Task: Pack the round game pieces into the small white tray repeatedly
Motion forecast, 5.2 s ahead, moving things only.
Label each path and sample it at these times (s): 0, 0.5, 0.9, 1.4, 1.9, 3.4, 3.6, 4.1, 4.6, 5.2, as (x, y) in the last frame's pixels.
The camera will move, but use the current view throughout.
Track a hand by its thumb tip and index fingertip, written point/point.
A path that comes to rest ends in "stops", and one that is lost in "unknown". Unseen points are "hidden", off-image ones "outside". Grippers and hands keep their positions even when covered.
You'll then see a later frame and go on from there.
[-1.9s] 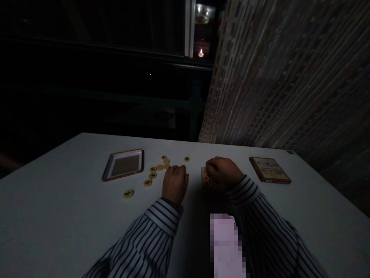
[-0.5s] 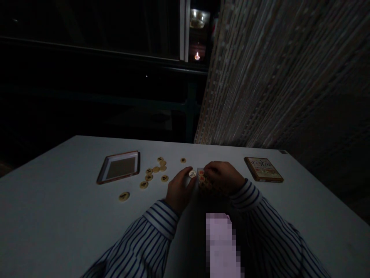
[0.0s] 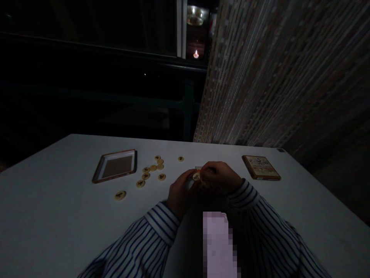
round wooden game piece: (197, 177) (197, 177) (198, 174) (198, 173) (198, 174) (200, 175) (202, 173) (208, 175) stops
right hand: (202, 174)/(201, 174) (201, 176)/(199, 176) (201, 175)/(199, 173) (202, 176)/(197, 171) (201, 176)/(196, 172) (200, 178)/(199, 174) (204, 177)/(202, 173) (212, 180)/(209, 175) (212, 182)/(212, 181) (211, 183)/(210, 181)

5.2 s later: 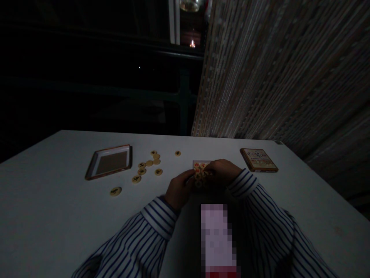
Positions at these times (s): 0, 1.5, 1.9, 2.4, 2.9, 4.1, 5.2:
left hand: (194, 179)/(198, 171) (195, 178)/(198, 171) (194, 178)/(198, 171) (195, 179)/(198, 171) (196, 178)/(200, 172) (195, 178)/(199, 173) (188, 173)/(189, 169)
right hand: (209, 177)/(207, 175) (209, 179)/(206, 177) (209, 178)/(208, 178) (209, 179)/(206, 177) (209, 178)/(206, 177) (210, 176)/(206, 175) (214, 162)/(208, 160)

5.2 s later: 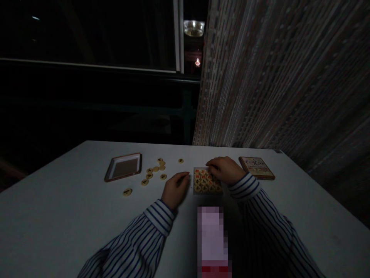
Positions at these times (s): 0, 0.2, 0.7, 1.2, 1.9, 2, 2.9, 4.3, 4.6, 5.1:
round wooden game piece: (128, 192) (128, 192) (128, 192) (128, 192) (127, 195) (128, 194) (128, 195) (129, 194) (135, 193) (157, 187)
left hand: (189, 178)/(189, 174) (183, 180)/(183, 175) (145, 191)/(148, 184) (119, 196)/(119, 187) (122, 200)/(125, 188) (122, 200)/(125, 189) (124, 199)/(128, 189) (127, 199)/(126, 189) (132, 200)/(132, 189) (155, 194)/(155, 182)
right hand: (211, 167)/(206, 166) (209, 167)/(204, 165) (192, 172)/(188, 170) (159, 186)/(157, 183) (134, 195)/(138, 193) (131, 196)/(135, 192) (129, 197)/(132, 193) (141, 190)/(142, 185) (149, 188)/(149, 184) (168, 186)/(167, 182)

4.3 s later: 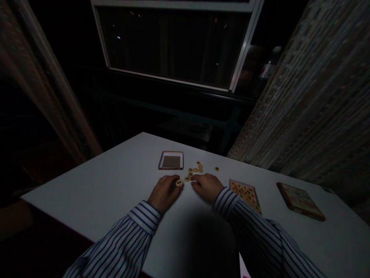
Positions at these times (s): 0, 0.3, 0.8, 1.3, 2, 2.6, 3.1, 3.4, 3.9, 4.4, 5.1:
round wooden game piece: (179, 183) (186, 184) (206, 185) (218, 186) (227, 186) (237, 181) (237, 184) stops
left hand: (180, 187)/(180, 178) (186, 189)/(186, 180) (206, 190)/(206, 180) (218, 191)/(218, 182) (227, 190)/(227, 181) (237, 185)/(237, 175) (237, 188)/(238, 180) (238, 190)/(238, 181) (240, 189)/(236, 184) (238, 187)/(236, 183) (238, 186)/(236, 183)
right hand: (193, 183)/(190, 179) (201, 183)/(198, 180) (218, 187)/(213, 183) (230, 186)/(224, 183) (237, 185)/(231, 185) (244, 181)/(239, 182) (242, 183)/(239, 184) (243, 184)/(241, 185) (243, 184)/(240, 183) (242, 188)/(237, 183) (240, 188)/(235, 184)

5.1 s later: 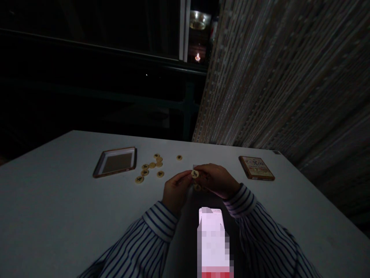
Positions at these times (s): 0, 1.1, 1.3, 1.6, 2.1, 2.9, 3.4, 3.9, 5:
round wooden game piece: (195, 174) (205, 171) (209, 172) (212, 174) (212, 178) (211, 178) (212, 178) (212, 179) hidden
left hand: (193, 176)/(193, 172) (193, 182)/(193, 176) (194, 183)/(194, 177) (194, 184)/(194, 178) stops
right hand: (195, 178)/(192, 174) (207, 176)/(205, 168) (211, 176)/(209, 169) (213, 179)/(211, 174) (214, 182)/(212, 177) (215, 182)/(211, 178) (215, 181)/(211, 180) (215, 181)/(212, 182) (219, 176)/(214, 175)

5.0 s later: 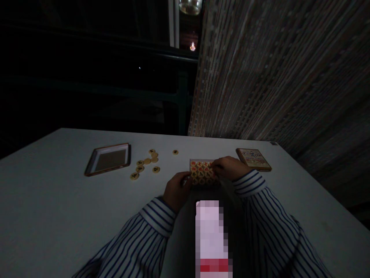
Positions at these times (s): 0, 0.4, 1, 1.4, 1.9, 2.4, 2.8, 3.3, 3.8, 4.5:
left hand: (191, 179)/(192, 174) (192, 180)/(193, 173) (192, 181)/(193, 174) (191, 181)/(193, 173) (191, 181)/(193, 173) (191, 181)/(193, 174) (191, 180)/(193, 173) (187, 177)/(188, 170) (165, 172)/(166, 167) (135, 178)/(133, 169)
right hand: (216, 169)/(211, 168) (217, 168)/(217, 166) (218, 170)/(217, 166) (218, 170)/(217, 166) (219, 171)/(217, 166) (218, 171)/(217, 165) (218, 169)/(217, 164) (215, 166)/(213, 164) (202, 166)/(202, 168) (162, 179)/(163, 178)

